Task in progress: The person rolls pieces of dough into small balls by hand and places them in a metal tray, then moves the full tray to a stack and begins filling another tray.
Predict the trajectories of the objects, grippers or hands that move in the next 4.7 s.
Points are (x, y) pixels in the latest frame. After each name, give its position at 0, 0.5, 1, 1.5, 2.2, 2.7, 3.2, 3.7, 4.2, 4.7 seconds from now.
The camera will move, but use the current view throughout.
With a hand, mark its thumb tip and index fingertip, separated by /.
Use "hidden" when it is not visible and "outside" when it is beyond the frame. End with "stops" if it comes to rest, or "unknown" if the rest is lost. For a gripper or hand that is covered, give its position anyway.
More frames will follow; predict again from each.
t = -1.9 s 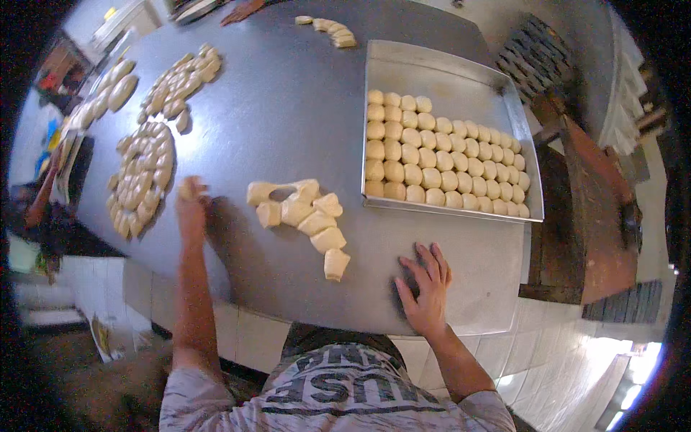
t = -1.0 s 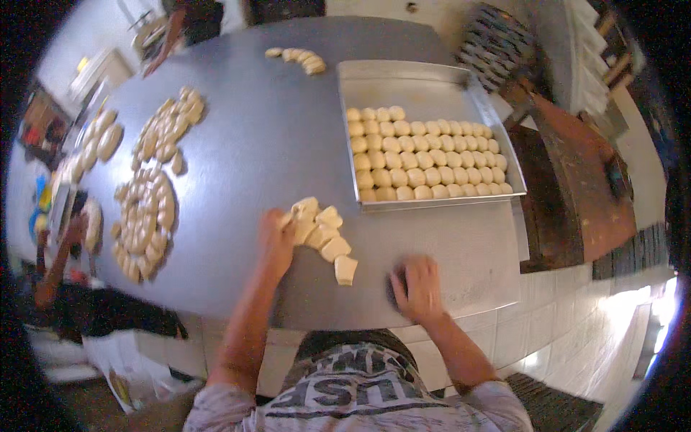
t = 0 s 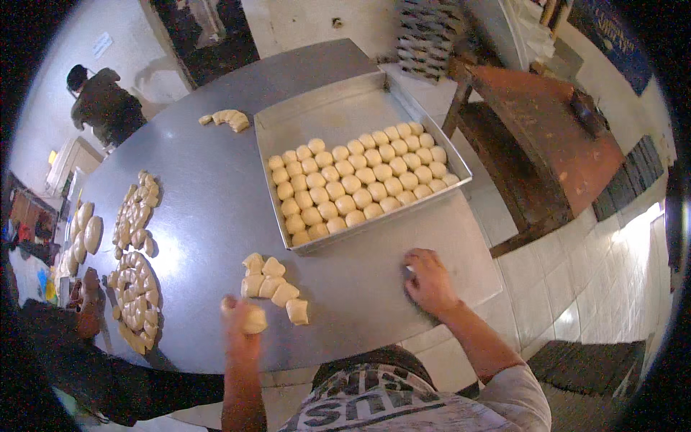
dough piece: (410, 270) (323, 142) (329, 141) stops
dough piece: (253, 320) (247, 317) hidden hidden (381, 93) (330, 148) (346, 136) stops
dough piece: (229, 308) (221, 318) (240, 302) (242, 293) (252, 313) (266, 342) (320, 323) (378, 297) (431, 269) (360, 126)
dough piece: (252, 285) (252, 285) (252, 285) (252, 285) (252, 285) (252, 285) (252, 285) (223, 317) (195, 327) (265, 302)
left hand: (242, 307)/(234, 300) (218, 322)/(217, 308) (258, 301)/(247, 301) (249, 303)/(242, 289) (269, 309)/(254, 310) (269, 343)/(261, 336) (252, 309)/(236, 288) (214, 323)/(214, 315) (202, 315)/(199, 318) (263, 297)/(261, 289)
right hand: (406, 271)/(408, 258) (320, 150)/(320, 140) (390, 261)/(397, 237) (381, 261)/(390, 251) (376, 91)/(381, 79) (321, 137)/(324, 135) (400, 304)/(392, 285) (414, 245)/(422, 236) (427, 275)/(428, 261) (361, 118)/(359, 111)

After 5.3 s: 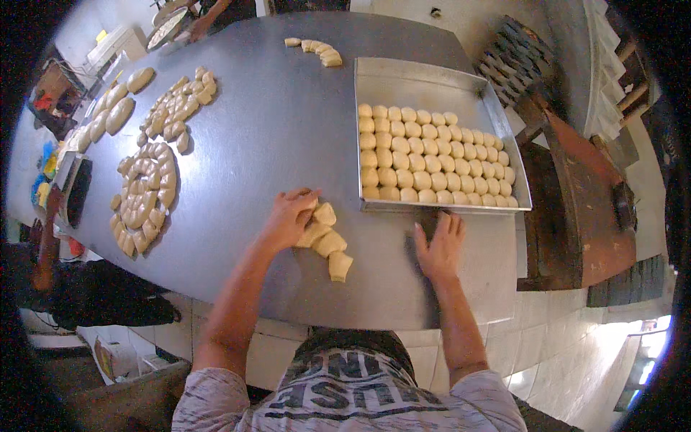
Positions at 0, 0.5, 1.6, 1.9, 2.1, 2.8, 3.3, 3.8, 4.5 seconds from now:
dough piece: (383, 258) (422, 264) (459, 122) stops
dough piece: (308, 205) (195, 235) (340, 247) (442, 270) (448, 265) (468, 250) (525, 118) (473, 124) (473, 124)
dough piece: (325, 214) (325, 214) (325, 214) (325, 214) (299, 224) (217, 258) (307, 256) (400, 276) hidden
dough piece: (339, 266) (339, 266) (339, 266) (339, 266) (339, 266) (339, 266) (339, 266) (339, 266) (351, 276)
dough piece: (329, 243) (329, 243) (329, 243) (329, 243) (329, 243) (329, 243) (329, 243) (329, 243) (342, 265)
dough piece: (313, 233) (313, 233) (313, 233) (313, 233) (313, 233) (313, 233) (313, 233) (313, 233) (325, 265)
left hand: (306, 207)/(316, 193) (210, 232)/(206, 226) (349, 246)/(335, 233) (357, 224)/(352, 218) (328, 214)/(329, 196) (223, 255)/(217, 254) (324, 259)/(315, 249) (363, 290)/(368, 268) (334, 273)/(334, 261)
right hand: (415, 235)/(429, 218) (423, 253)/(432, 249) (460, 129)/(465, 115) (447, 260)/(443, 244) (434, 257)/(443, 238) (452, 247)/(461, 241) (534, 117)/(537, 111) (399, 285)/(391, 262) (442, 234)/(451, 230)

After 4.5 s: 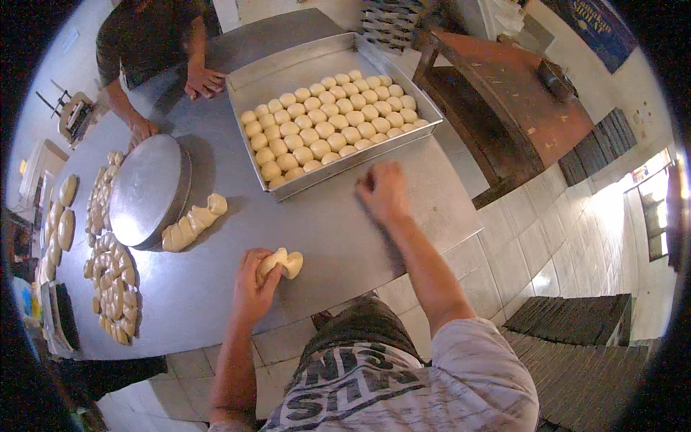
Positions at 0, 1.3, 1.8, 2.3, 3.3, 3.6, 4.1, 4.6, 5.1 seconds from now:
dough piece: (293, 265) (367, 237) (397, 206) (387, 155) (366, 70) stops
dough piece: (279, 259) hidden (277, 271) (277, 271) (277, 271) (260, 265) (298, 226) (336, 187) (372, 154)
dough piece: (266, 267) (256, 263) (257, 268) (257, 268) (257, 268) (230, 284) (192, 305) (203, 302) (200, 283)
left hand: (277, 270)/(271, 259) (268, 264)/(259, 249) (250, 278)/(231, 257) (330, 112)/(332, 101) (248, 251)/(243, 232) (274, 269)/(267, 254) (186, 305)/(187, 295) (218, 296)/(210, 297) (216, 269)/(209, 278)
right hand: (364, 186)/(372, 179) (368, 246)/(354, 226) (378, 204)/(386, 193) (382, 209)/(382, 196) (378, 171)/(376, 169) (267, 282)/(251, 241) (347, 209)/(356, 197) (331, 229)/(334, 213) (380, 151)/(371, 135)

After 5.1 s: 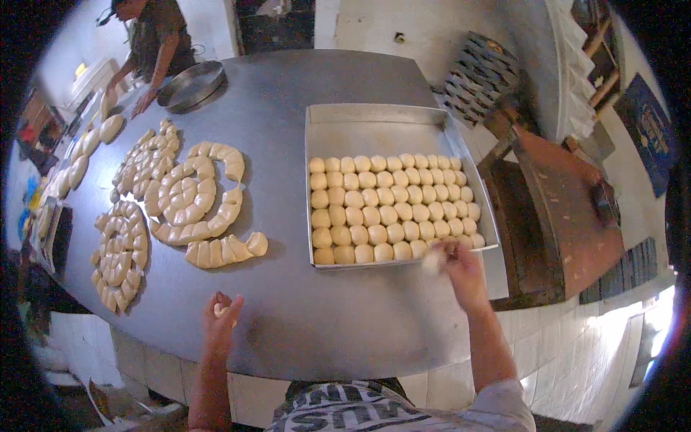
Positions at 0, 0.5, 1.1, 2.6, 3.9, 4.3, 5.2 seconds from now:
dough piece: (432, 262) (318, 149) stops
dough piece: (221, 311) (250, 303) (356, 320) (333, 149) stops
dough piece: (197, 254) (197, 254) (208, 243) (300, 315) (430, 301) (362, 136) (348, 147)
dough piece: (213, 254) (213, 254) (213, 254) (278, 321) (223, 308) (274, 295) (414, 320)
dough piece: (227, 252) (227, 252) (227, 252) (227, 252) (227, 252) (227, 252) (201, 301)
left hand: (240, 302)/(230, 307) (249, 311)/(250, 297) (215, 241)/(204, 235) (291, 323)/(286, 308) (248, 304)/(235, 308) (269, 295)/(274, 289) (210, 300)/(203, 284)
right hand: (441, 266)/(440, 246) (294, 200)/(289, 187) (342, 319)/(348, 301) (296, 329)/(279, 298) (429, 303)/(433, 281) (356, 143)/(357, 136) (399, 315)/(408, 307)

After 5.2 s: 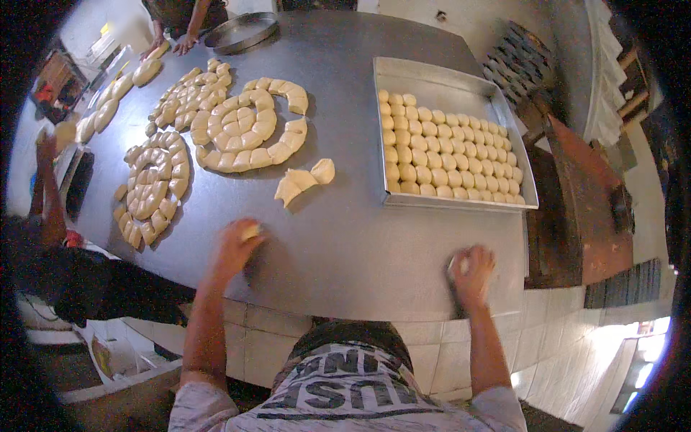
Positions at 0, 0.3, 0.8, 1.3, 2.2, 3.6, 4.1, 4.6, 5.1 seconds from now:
dough piece: (464, 265) (452, 262) (446, 177) (431, 103) (423, 102) stops
dough piece: (250, 231) (197, 255) (329, 209) (376, 199) (454, 256) (437, 105) stops
dough piece: (302, 180) (302, 180) (302, 180) (302, 180) (272, 217) (406, 251) (422, 277) (467, 180) (492, 94)
dough piece: (287, 190) (287, 190) (287, 190) (287, 190) (248, 228) (319, 228) (245, 244) (285, 245) (341, 238)
left hand: (256, 234)/(250, 217) (212, 252)/(208, 242) (336, 213)/(331, 203) (361, 191)/(367, 191) (252, 233)/(249, 219) (320, 226)/(320, 217) (268, 249)/(263, 240) (307, 238)/(296, 241) (350, 226)/(340, 228)
right hand: (449, 261)/(458, 253) (445, 249)/(456, 241) (463, 254)/(470, 241) (437, 102)/(438, 95) (436, 256)/(445, 248) (408, 256)/(402, 241) (416, 267)/(427, 256) (440, 249)/(448, 241) (493, 94)/(497, 90)

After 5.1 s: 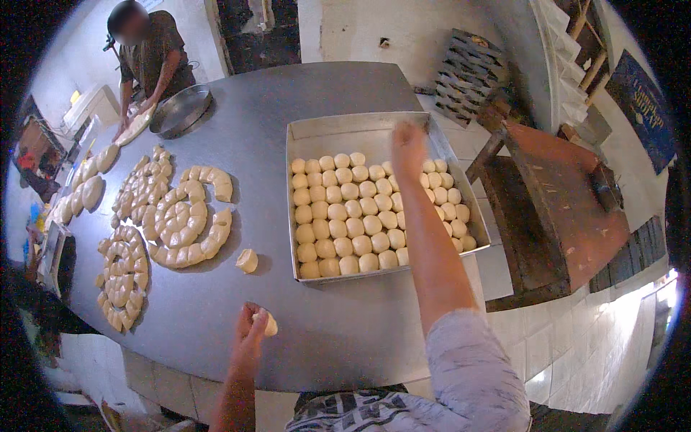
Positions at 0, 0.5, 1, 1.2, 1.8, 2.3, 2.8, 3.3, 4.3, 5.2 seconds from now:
dough piece: (402, 132) (361, 159) stops
dough piece: (266, 323) (335, 329) (391, 328) (400, 300) (420, 210) (377, 156) stops
dough piece: (247, 260) (247, 260) (223, 301) (231, 337) (244, 321) (307, 319) (350, 310) (386, 301) (390, 157) (390, 157)
dough piece: hidden hidden hidden hidden hidden hidden (138, 303) (207, 314) (342, 323) (400, 292)
dough piece: hidden hidden hidden hidden hidden hidden (125, 324) (207, 346) (281, 342) (244, 329)
left hand: (263, 316)/(257, 317) (267, 302)/(266, 289) (221, 298)/(221, 296) (239, 331)/(236, 332) (261, 316)/(252, 318) (279, 324)/(294, 312) (144, 307)/(130, 296) (199, 318)/(201, 311) (277, 336)/(276, 325) (257, 341)/(247, 321)
right hand: (400, 133)/(406, 125) (362, 341)/(350, 324) (371, 314)/(381, 303) (346, 319)/(357, 307) (429, 205)/(429, 191) (308, 327)/(295, 304) (351, 336)/(354, 321) (371, 311)/(379, 301) (342, 334)/(333, 315) (380, 301)/(388, 293)

